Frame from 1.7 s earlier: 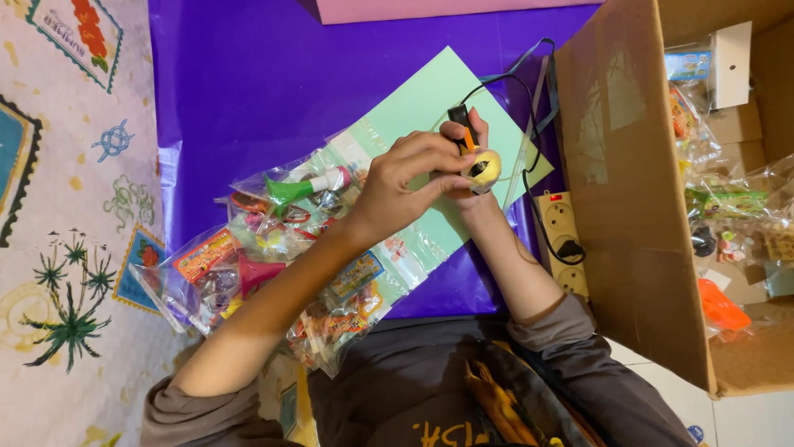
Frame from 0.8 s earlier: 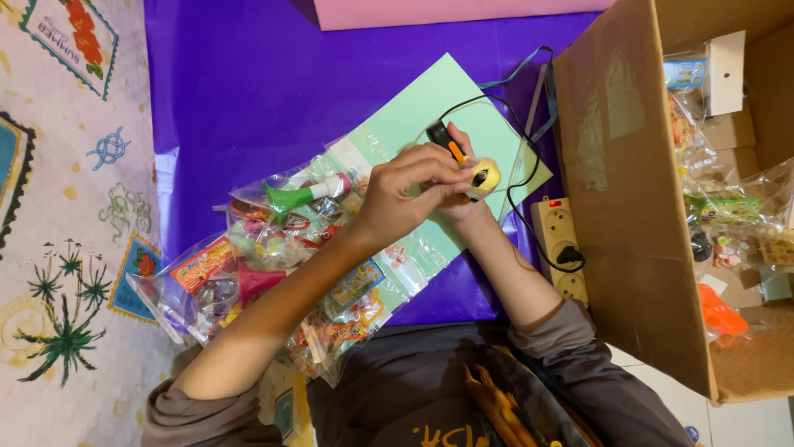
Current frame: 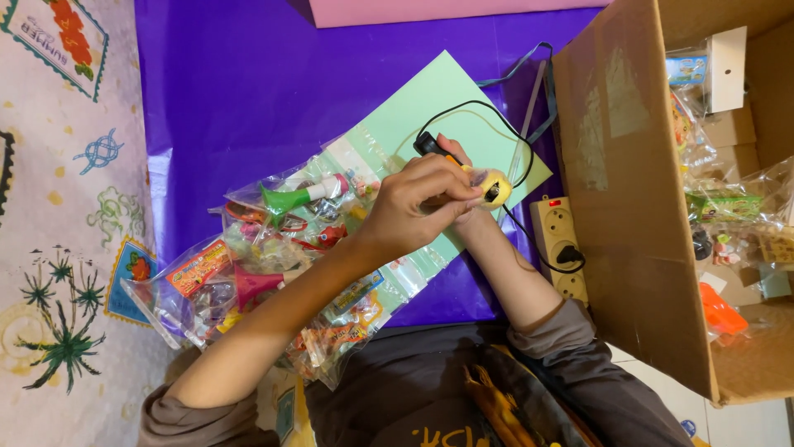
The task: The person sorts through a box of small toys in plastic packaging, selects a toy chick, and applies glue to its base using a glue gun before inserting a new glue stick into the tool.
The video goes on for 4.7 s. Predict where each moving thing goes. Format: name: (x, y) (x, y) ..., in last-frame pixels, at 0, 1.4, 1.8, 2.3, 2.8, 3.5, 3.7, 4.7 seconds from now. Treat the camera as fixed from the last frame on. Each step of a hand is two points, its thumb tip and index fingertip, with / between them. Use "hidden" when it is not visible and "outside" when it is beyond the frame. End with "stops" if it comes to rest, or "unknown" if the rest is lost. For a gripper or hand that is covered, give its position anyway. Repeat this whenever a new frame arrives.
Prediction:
black and yellow glue gun: (480, 178) (481, 181) (464, 159) (462, 164) (469, 150) (470, 149) (461, 152) (437, 145)
clear bag with green toy trumpet: (296, 196) (296, 196) (296, 196) (296, 196) (301, 199) (302, 199) (295, 197) (280, 190)
left hand: (478, 195)/(479, 200) (473, 189)/(475, 190) (429, 163)/(432, 155) (388, 180)/(380, 165) (401, 188)/(389, 166) (390, 164)/(384, 173) (384, 154)/(376, 169) (372, 156)/(376, 155)
right hand: (481, 163)/(474, 185) (461, 130)/(453, 154) (459, 122)/(448, 146) (474, 120)/(450, 131) (487, 104)/(456, 117) (488, 99)/(455, 117) (476, 102)/(448, 120) (445, 102)/(441, 110)

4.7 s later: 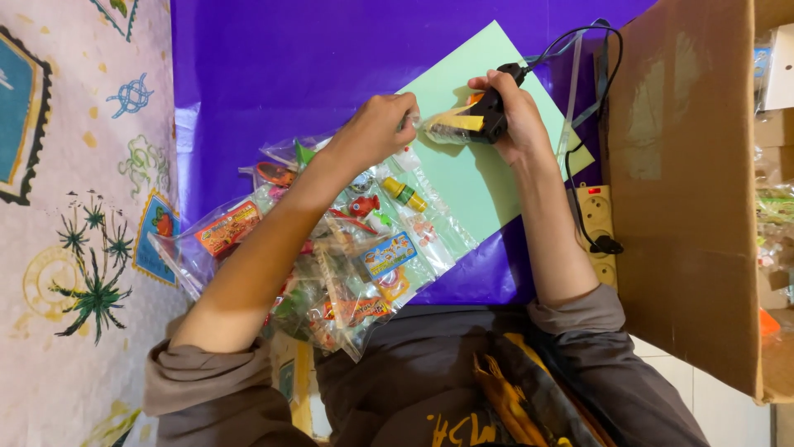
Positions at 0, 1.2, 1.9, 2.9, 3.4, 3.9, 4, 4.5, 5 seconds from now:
black and yellow glue gun: (475, 119) (481, 121) (471, 119) (472, 122) (474, 123) (476, 124) (476, 124) (489, 124) (514, 116)
clear bag with green toy trumpet: (313, 153) (319, 160) (311, 153) (310, 153) (310, 153) (310, 152) (310, 152) (312, 155) (329, 159)
left hand: (405, 127)/(408, 126) (414, 128)/(414, 132) (404, 111)/(402, 136) (408, 112)/(402, 134) (412, 111)/(408, 133) (414, 111)/(402, 133) (414, 112)/(403, 134) (413, 119)/(412, 133) (419, 144)/(414, 140)
right hand: (490, 73)/(483, 83) (492, 76)/(481, 88) (487, 77)/(474, 88) (488, 81)/(482, 89) (488, 83)/(484, 93) (489, 84)/(485, 96) (489, 84)/(485, 96) (507, 80)/(504, 92) (542, 61)/(528, 73)

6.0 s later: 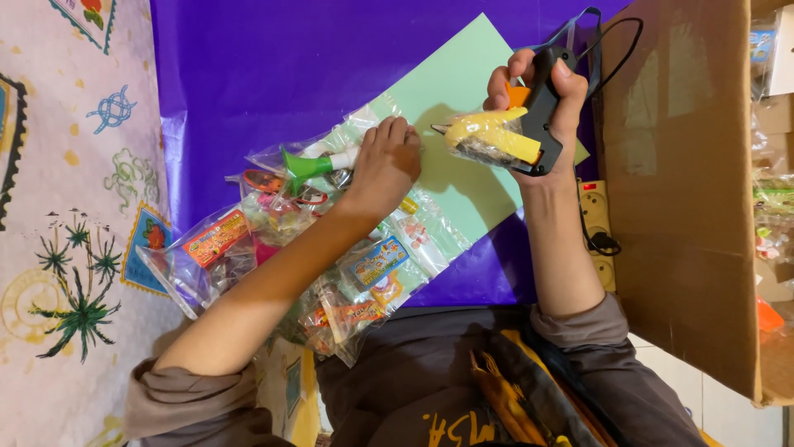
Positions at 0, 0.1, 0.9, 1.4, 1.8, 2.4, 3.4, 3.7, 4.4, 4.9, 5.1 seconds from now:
black and yellow glue gun: (515, 130) (517, 133) (494, 126) (475, 126) (469, 125) (466, 123) (468, 122) (471, 122) (484, 130) (494, 109) (492, 105)
clear bag with green toy trumpet: (319, 164) (318, 164) (305, 167) (302, 168) (299, 167) (288, 169) (288, 169) (288, 169) (289, 172) (314, 179) (314, 179)
left hand: (398, 149)/(408, 139) (398, 148)/(408, 137) (408, 126)/(404, 137) (408, 125)/(400, 138) (408, 126)/(401, 138) (409, 123)/(405, 136) (409, 122)/(403, 135) (409, 123)/(406, 134) (412, 128)/(407, 136) (422, 164)/(416, 132) (418, 145)/(418, 129)
right hand: (553, 66)/(516, 78) (555, 67)/(518, 79) (512, 70)/(496, 85) (488, 76)/(476, 94) (484, 77)/(472, 94) (481, 81)/(477, 90) (484, 82)/(481, 94) (485, 82)/(483, 95) (505, 84)/(498, 95) (546, 69)/(519, 78) (549, 72)/(519, 77)

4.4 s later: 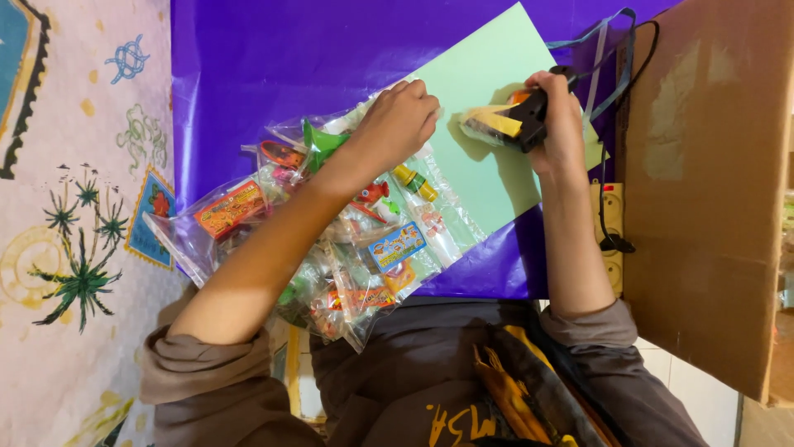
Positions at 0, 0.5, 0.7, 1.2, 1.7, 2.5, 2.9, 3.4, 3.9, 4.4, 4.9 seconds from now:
black and yellow glue gun: (511, 122) (529, 100) (528, 96) (497, 118) (469, 91) (460, 74) (442, 35) (472, 104) (499, 122) (503, 101) (520, 128)
long translucent glue stick: (594, 82) (594, 82) (594, 82) (594, 82) (594, 82) (638, 143) (648, 99) (752, 150) (778, 232) (767, 144) (736, 122)
clear bag with green toy trumpet: (329, 143) (366, 154) stops
left hand: (435, 114)/(428, 122) (440, 152)/(436, 119) (442, 132)/(441, 116) (469, 131)/(486, 77) (454, 113)/(456, 77) (451, 105)/(445, 70) (439, 78)/(419, 44) (441, 110)/(462, 83) (486, 141)/(493, 110) (488, 134)/(484, 102) (503, 153)/(512, 119)
right hand: (539, 76)/(530, 87) (589, 63)/(558, 70) (592, 66)/(559, 70) (557, 89)/(526, 91) (583, 145)/(577, 125) (641, 152)/(632, 122) (644, 153)/(646, 123) (740, 155)/(745, 129) outside outside (781, 138)/(761, 119)

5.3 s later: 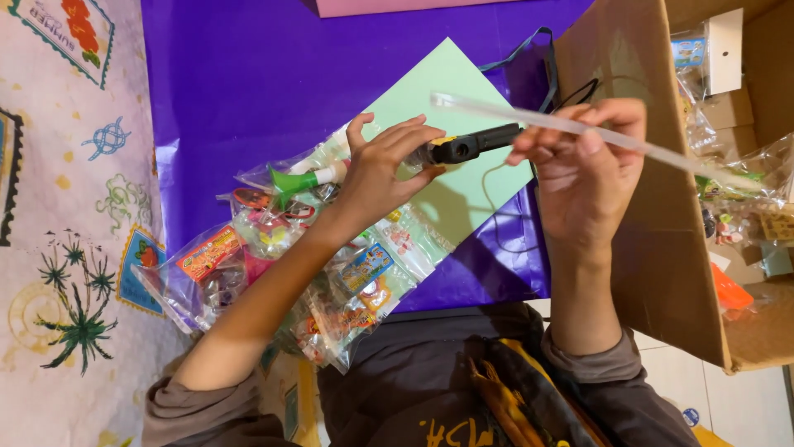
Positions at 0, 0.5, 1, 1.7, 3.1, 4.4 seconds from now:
black and yellow glue gun: (455, 149) (446, 150) (440, 148) (439, 153) (452, 152) (458, 153)
long translucent glue stick: (595, 133) (614, 136) (619, 158) (618, 151) (611, 96) (471, 50)
left hand: (444, 170)/(443, 139) (435, 168)/(433, 140) (432, 167)/(430, 139) (431, 171)/(431, 144) (449, 180)/(450, 152) (442, 179)/(449, 168)
right hand: (583, 134)/(585, 121) (597, 125)/(577, 132) (531, 152)/(543, 133) (470, 152)/(470, 145) (481, 125)/(487, 127) (447, 95)/(459, 103)

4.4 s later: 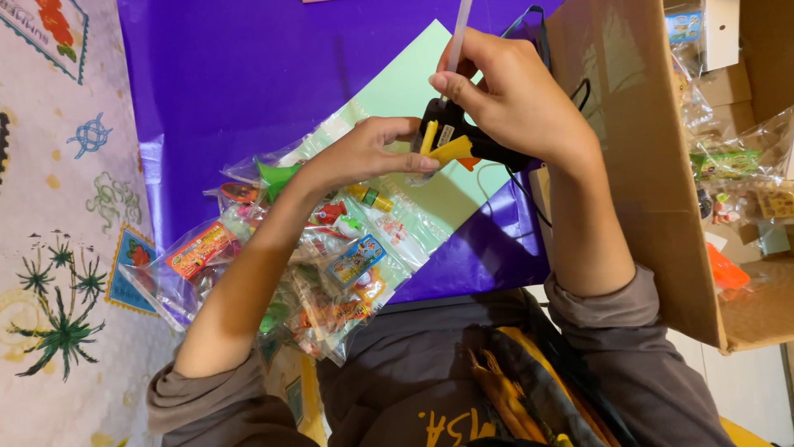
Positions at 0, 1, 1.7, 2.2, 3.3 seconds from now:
black and yellow glue gun: (450, 137) (450, 122) (453, 129) (443, 125) (457, 113)
long translucent glue stick: (460, 27) (607, 33) (555, 39) (546, 37) (590, 37)
left hand: (435, 163)/(442, 153) (442, 158)/(430, 123) (453, 166)/(438, 131) (445, 156)/(431, 134) (379, 130)/(386, 143)
right hand: (437, 76)/(450, 84) (475, 89)/(486, 95) (484, 76)/(492, 82) (466, 83)/(477, 82) (463, 125)/(474, 83)

